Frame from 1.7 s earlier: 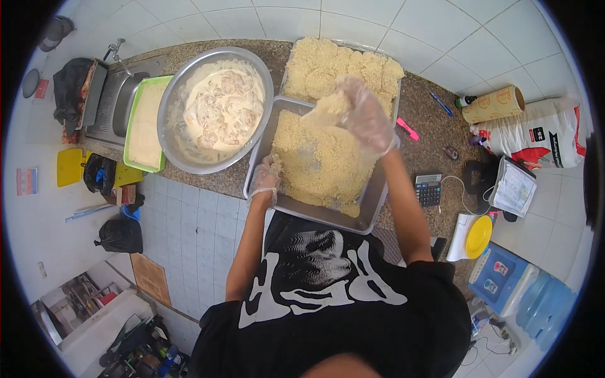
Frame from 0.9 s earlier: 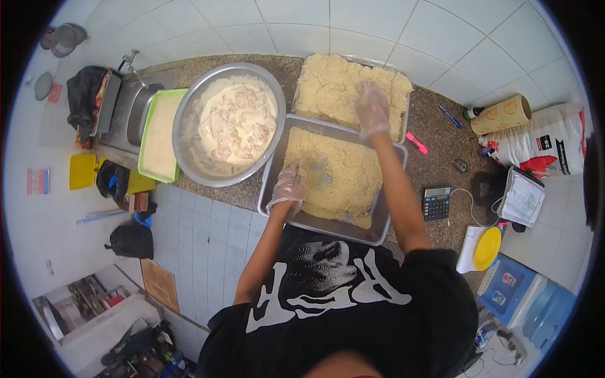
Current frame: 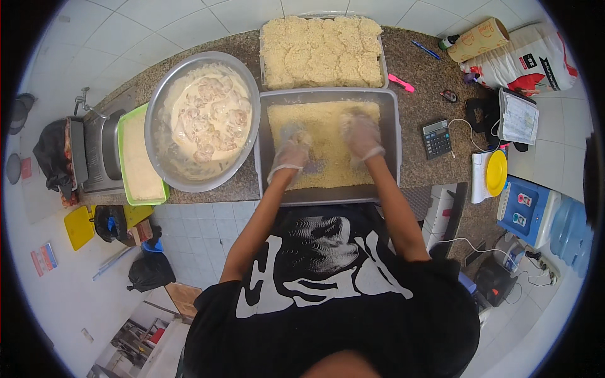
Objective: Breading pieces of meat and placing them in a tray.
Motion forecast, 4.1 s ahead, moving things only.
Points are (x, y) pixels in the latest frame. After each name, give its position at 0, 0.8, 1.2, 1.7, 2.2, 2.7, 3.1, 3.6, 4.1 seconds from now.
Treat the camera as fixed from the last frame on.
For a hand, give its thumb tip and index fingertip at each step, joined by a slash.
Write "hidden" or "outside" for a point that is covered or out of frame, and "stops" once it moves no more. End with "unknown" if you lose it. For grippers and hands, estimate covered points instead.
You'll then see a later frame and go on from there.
breaded meat cutlet: (352, 127) (341, 138) (333, 134) (323, 130) (313, 126) (311, 128) (325, 141) (342, 84) (354, 55)
left hand: (311, 145)/(305, 137) (303, 155)/(299, 144) (303, 131)/(297, 121) (319, 165)/(313, 153) (289, 153)/(282, 148) (293, 154)/(289, 147) (297, 154)/(295, 148) (294, 160)/(291, 152) (305, 162)/(297, 154)
right hand: (347, 130)/(352, 124) (344, 146)/(334, 137) (354, 143)/(354, 134) (338, 140)/(342, 132) (305, 130)/(307, 120) (304, 130)/(302, 112) (331, 135)/(329, 128) (354, 92)/(349, 66) (345, 48)/(347, 41)

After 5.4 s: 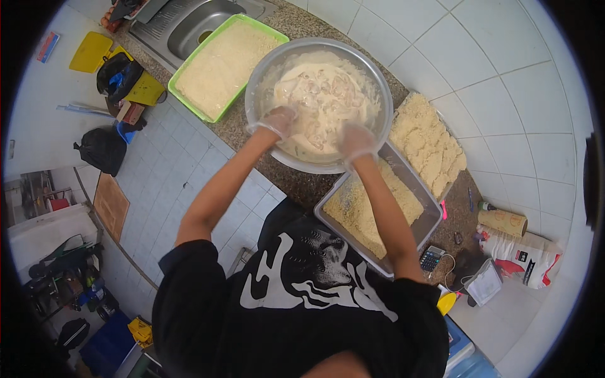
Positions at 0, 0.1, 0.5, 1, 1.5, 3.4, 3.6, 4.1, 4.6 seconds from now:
breaded meat cutlet: hidden hidden (297, 114) (287, 107) (364, 182) hidden (368, 174) (360, 171) (367, 179)
breaded meat cutlet: hidden hidden (338, 125) (335, 113) (396, 191) hidden hidden hidden hidden
left hand: (294, 125)/(294, 119) (288, 126)/(290, 120) (291, 118)/(289, 114) (294, 102)/(285, 96) (361, 183)/(360, 172) (353, 224)/(349, 215) (354, 196)/(345, 187) (347, 189)/(345, 175) (350, 192)/(348, 179)
right hand: (351, 137)/(350, 133) (341, 129)/(342, 128) (329, 134)/(332, 130) (326, 118)/(331, 118) (397, 190)/(401, 182) (362, 218)/(361, 214) (368, 179)/(371, 179) (356, 170)/(358, 160) (372, 184)/(376, 175)

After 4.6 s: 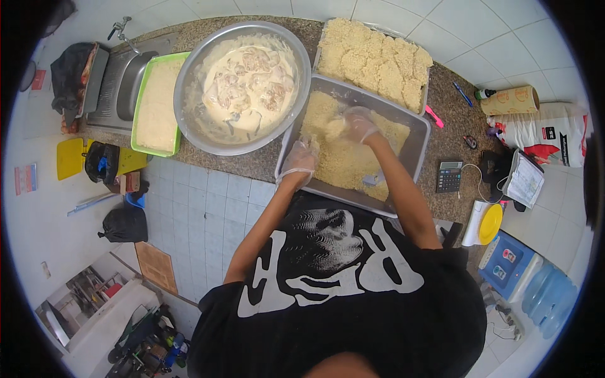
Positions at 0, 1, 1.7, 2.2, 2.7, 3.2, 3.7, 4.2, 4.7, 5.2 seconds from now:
breaded meat cutlet: (337, 127) (323, 116) (330, 105) (328, 132) (415, 84) (413, 87) hidden hidden hidden hidden
left hand: (318, 148)/(313, 135) (310, 158)/(305, 145) (311, 145)/(305, 133) (310, 150)/(308, 135) (308, 142)/(300, 133) (323, 117)/(323, 101) (352, 154)/(341, 144) (369, 194)/(364, 189) (373, 172)/(369, 167) (379, 190)/(373, 186)
right hand: (343, 128)/(344, 118) (318, 111)/(323, 107) (336, 114)/(325, 103) (338, 141)/(337, 115) (413, 100)/(409, 79) (404, 89)/(402, 83) (366, 165)/(365, 160) (385, 138)/(387, 142) (387, 133)/(393, 134) (400, 124)/(399, 129)

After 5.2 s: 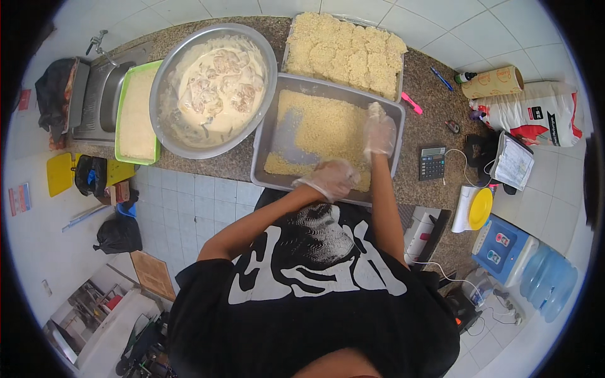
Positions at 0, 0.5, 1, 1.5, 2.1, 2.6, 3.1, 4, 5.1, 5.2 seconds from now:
breaded meat cutlet: hidden hidden (340, 126) (347, 142) (338, 130) (314, 124) (322, 132) (338, 126) (393, 72) (384, 69)
left hand: (354, 181)/(348, 178) (350, 166)/(345, 162) (322, 151)/(314, 145) (307, 148)/(303, 142) (328, 166)/(325, 161) (287, 136)/(281, 127) (288, 141)/(281, 134) (294, 143)/(292, 136) (300, 149)/(297, 137) (297, 150)/(294, 138)
right hand: (372, 113)/(372, 118) (356, 121)/(362, 119) (321, 128)/(323, 105) (355, 144)/(353, 132) (344, 167)/(345, 161) (302, 121)/(306, 109) (328, 117)/(332, 104) (347, 129)/(334, 118) (393, 73)/(388, 59) (395, 68)/(393, 57)

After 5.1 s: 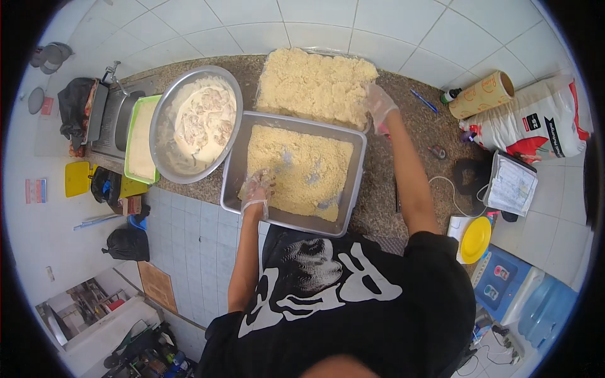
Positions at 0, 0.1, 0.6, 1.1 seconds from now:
left hand: (266, 182)/(265, 171) (264, 183)/(263, 173) (286, 177)/(281, 163) (306, 151)/(316, 150)
right hand: (360, 99)/(354, 86) (361, 94)/(358, 83) (360, 107)/(361, 102) (305, 179)/(307, 169)

